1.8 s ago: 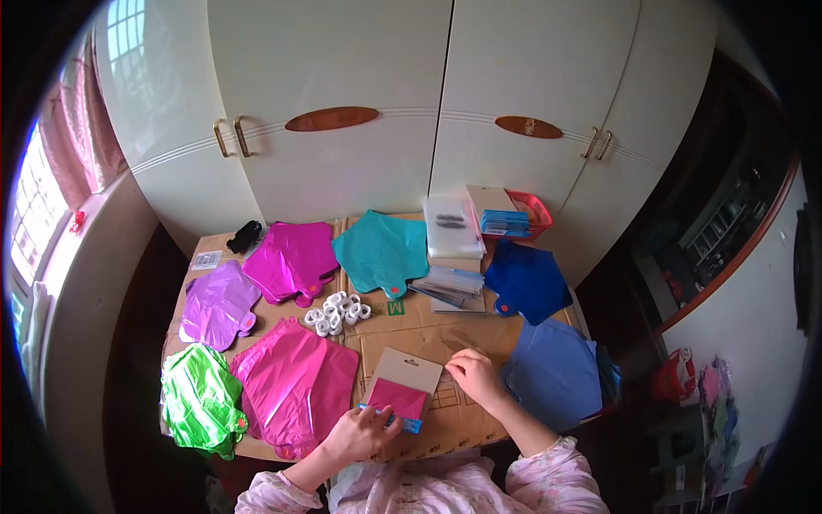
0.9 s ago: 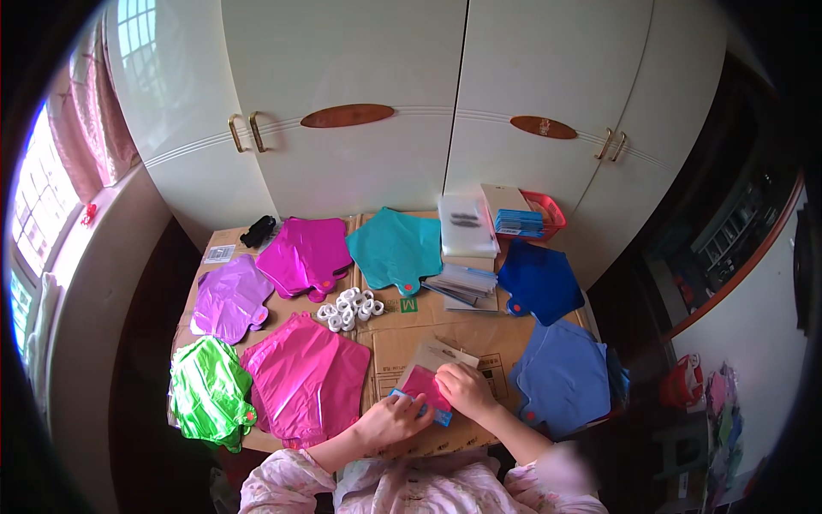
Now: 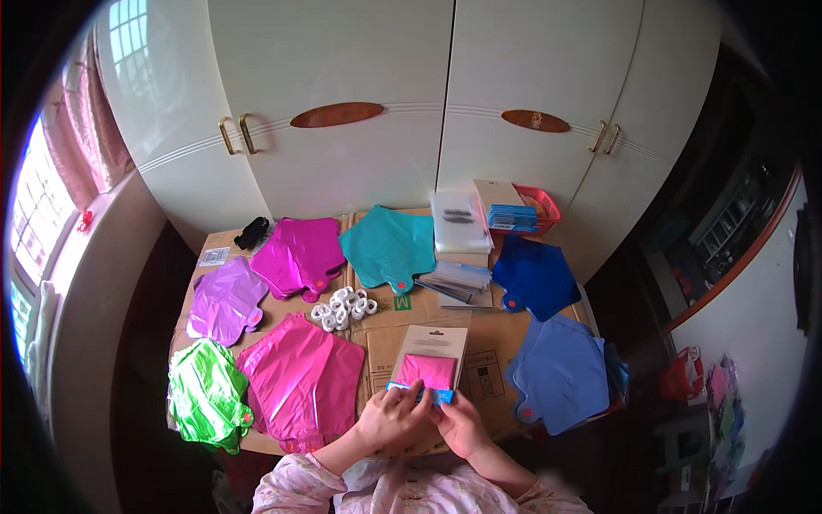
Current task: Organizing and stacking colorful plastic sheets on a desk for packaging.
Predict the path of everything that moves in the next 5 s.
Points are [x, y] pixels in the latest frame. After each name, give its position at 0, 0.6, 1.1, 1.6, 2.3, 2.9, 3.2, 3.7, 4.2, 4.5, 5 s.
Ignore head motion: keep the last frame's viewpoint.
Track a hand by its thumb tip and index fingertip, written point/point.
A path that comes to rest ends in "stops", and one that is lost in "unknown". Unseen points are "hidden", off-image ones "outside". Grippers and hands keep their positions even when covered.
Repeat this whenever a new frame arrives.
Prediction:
clear packet with card backing, folded pink foil and blue label: [429, 364] [429, 350] [424, 350] [421, 347] [415, 353] [410, 352] [402, 347] [414, 343] [409, 373] [419, 389] [420, 387]
left hand: [410, 406]/[429, 391] [393, 387]/[387, 372] [393, 386]/[397, 386] [390, 384]/[393, 388] [407, 393]/[397, 381] [405, 394]/[396, 385] [399, 390]/[390, 385] [403, 392]/[400, 387] [381, 407]/[387, 401] [381, 416]/[385, 410] [382, 414]/[386, 408]
right hand: [444, 400]/[437, 382] [452, 392]/[442, 380] [453, 393]/[443, 384] [449, 389]/[440, 383] [437, 387]/[441, 384] [450, 384]/[441, 384] [439, 389]/[433, 386] [442, 386]/[439, 383] [495, 362]/[475, 346] [467, 368]/[463, 366] [468, 369]/[461, 365]

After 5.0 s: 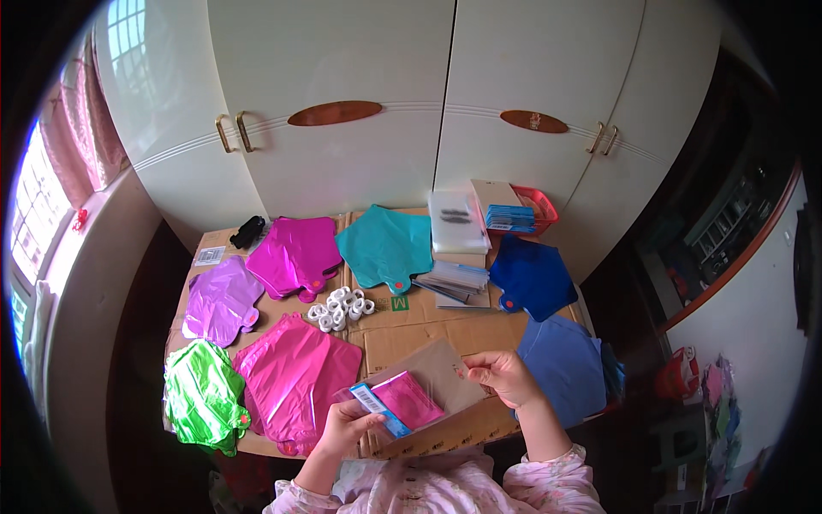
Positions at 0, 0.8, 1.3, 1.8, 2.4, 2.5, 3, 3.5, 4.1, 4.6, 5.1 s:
clear packet with card backing, folded pink foil and blue label: [419, 388] [407, 369] [410, 364] stops
left hand: [380, 415]/[384, 409] [390, 413]/[400, 397] [393, 412]/[401, 396] [389, 404]/[399, 385] [396, 401]/[402, 384] [395, 403]/[401, 385] [385, 396]/[385, 377] [368, 430]/[376, 409] [377, 449]/[386, 425] [380, 429]/[382, 411] [382, 414]/[377, 406]
right hand: [467, 370]/[460, 366] [431, 350]/[428, 337] [441, 381]/[434, 374] [435, 375]/[432, 372] [471, 284]/[473, 282] [472, 286]/[473, 283] [473, 282]/[476, 278] [413, 395]/[411, 379] [415, 399]/[414, 386] stops

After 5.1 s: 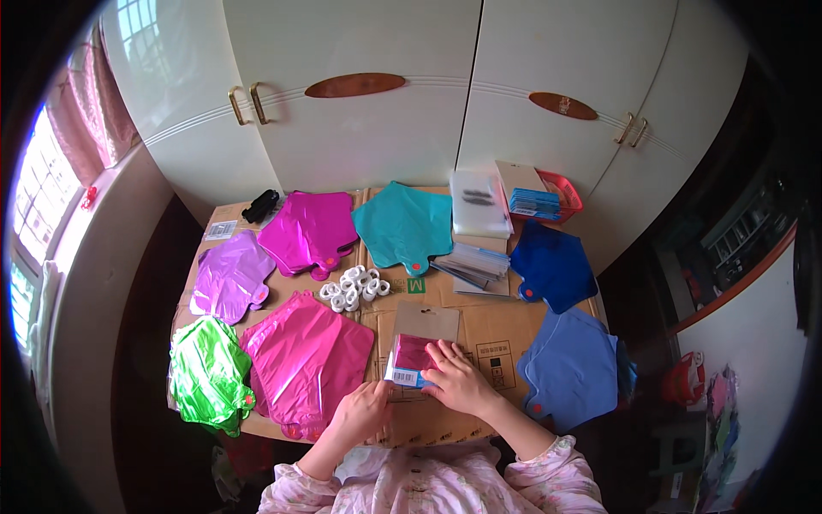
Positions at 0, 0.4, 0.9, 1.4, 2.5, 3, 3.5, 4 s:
left hand: [392, 400]/[387, 391] [387, 381]/[381, 380] [443, 407]/[443, 397] [445, 402]/[443, 398] [373, 423]/[388, 415] [384, 398]/[381, 395] [392, 389]/[375, 380] [406, 390]/[399, 388]
right hand: [425, 390]/[428, 373] [432, 383]/[427, 372] [440, 380]/[424, 372] [444, 380]/[426, 373] [448, 393]/[439, 388] [441, 401]/[444, 386] [437, 385]/[445, 356] [450, 383]/[446, 379]

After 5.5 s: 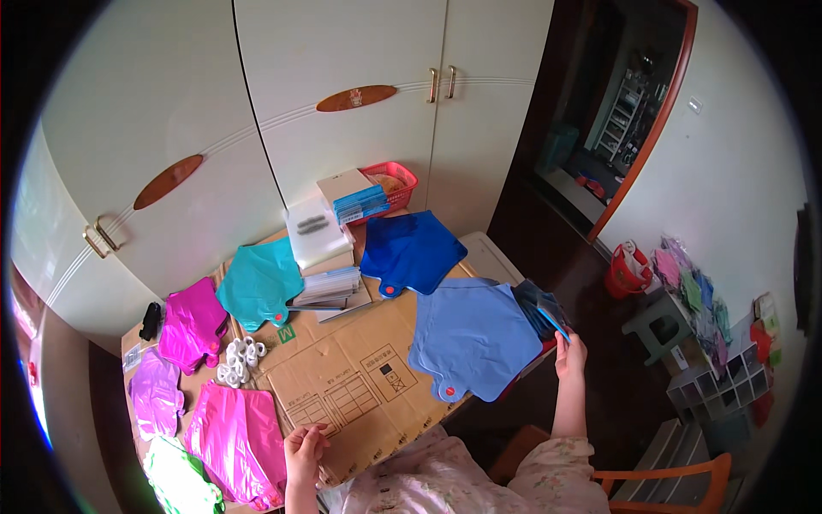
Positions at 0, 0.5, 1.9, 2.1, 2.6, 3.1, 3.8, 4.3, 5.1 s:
pink foil star sheet: [238, 437] [238, 437] [238, 437] [238, 437] [241, 436] [242, 433] [298, 315] [342, 384] [351, 395]
left hand: [313, 427]/[323, 427] [318, 448]/[333, 446] outside outside [240, 492]/[236, 485] [257, 481]/[227, 459] [265, 491]/[226, 448] [320, 426]/[324, 399] [376, 396]/[379, 370]
right hand: [571, 330]/[566, 327] [558, 316]/[558, 317] [258, 499]/[252, 492] [251, 489]/[251, 485] [249, 482]/[253, 472] [237, 452]/[236, 449] [318, 332]/[325, 325] [340, 444]/[332, 428] [441, 360]/[450, 360]

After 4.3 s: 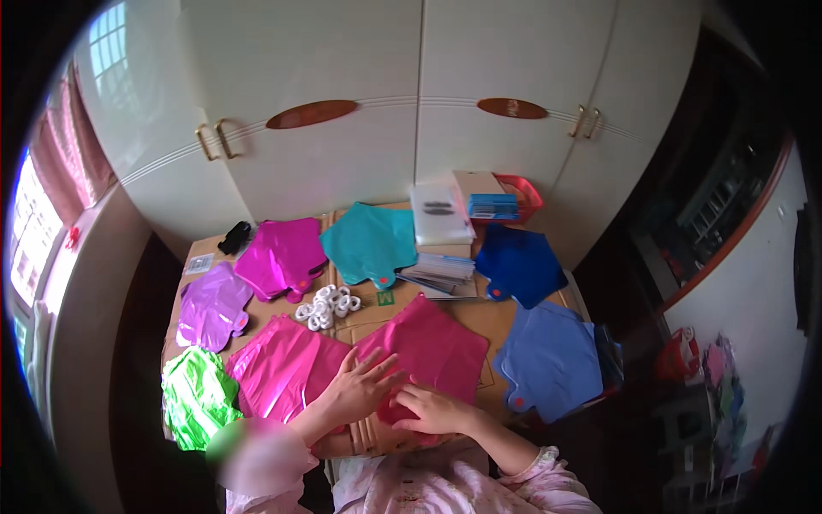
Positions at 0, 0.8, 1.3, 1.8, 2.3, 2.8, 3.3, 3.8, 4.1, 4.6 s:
light blue foil star sheet: [550, 360] [554, 356] [598, 349] [610, 276] [526, 257] [532, 262] [548, 264] [558, 203] [563, 148] [352, 224]
dark blue foil star sheet: [519, 265] [519, 265] [519, 265] [519, 265] [519, 265] [501, 246] [510, 259] [609, 227] [541, 110] [309, 227]
left hand: [386, 394]/[401, 371] [453, 384]/[464, 361] [495, 383]/[507, 370] [494, 370]/[504, 356] [412, 146]/[413, 143] [474, 275]/[477, 259] [480, 287]/[477, 277] [492, 294]/[483, 283] [459, 261]/[454, 249] [326, 276]/[326, 272]
right hand: [398, 418]/[396, 400] [517, 372]/[523, 374] [625, 350]/[625, 354] [563, 259]/[560, 254] [478, 273]/[485, 273] [482, 267]/[487, 268] [507, 256]/[507, 257] [630, 223]/[629, 216] [511, 169]/[503, 162] [364, 280]/[365, 275]

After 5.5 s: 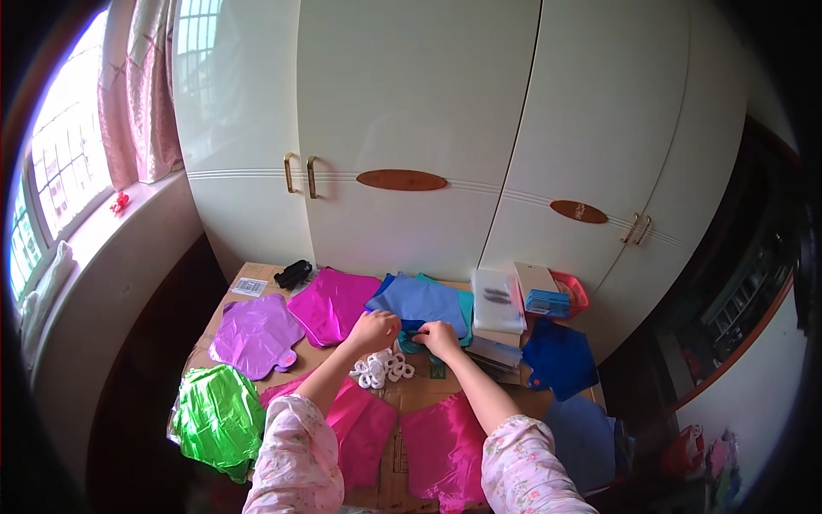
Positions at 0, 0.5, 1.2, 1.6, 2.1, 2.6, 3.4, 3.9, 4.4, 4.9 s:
light blue foil star sheet: [421, 303] [431, 298] hidden hidden hidden [388, 206] [347, 302] stops
dark blue foil star sheet: [388, 296] [402, 302] [477, 241] [447, 229] [404, 213] [358, 197] [255, 322] [263, 316] stops
teal foil star sheet: [450, 308] [434, 325] [471, 272] [511, 257] [516, 266] [340, 233] hidden hidden hidden hidden
magenta foil star sheet: [331, 305] [331, 305] [331, 305] [331, 305] [331, 305] [331, 305] [331, 305] [331, 305] [331, 305] [330, 330]
left hand: [396, 331]/[400, 327] [406, 342]/[399, 342] [412, 346]/[415, 321] unknown
right hand: [414, 337]/[419, 332] [422, 326]/[428, 326] [505, 261]/[507, 262] [555, 220]/[558, 224] [546, 216]/[546, 214] [352, 245]/[346, 238] [341, 337]/[340, 336] [334, 340]/[336, 337] [336, 332]/[338, 329] [336, 331]/[341, 328]

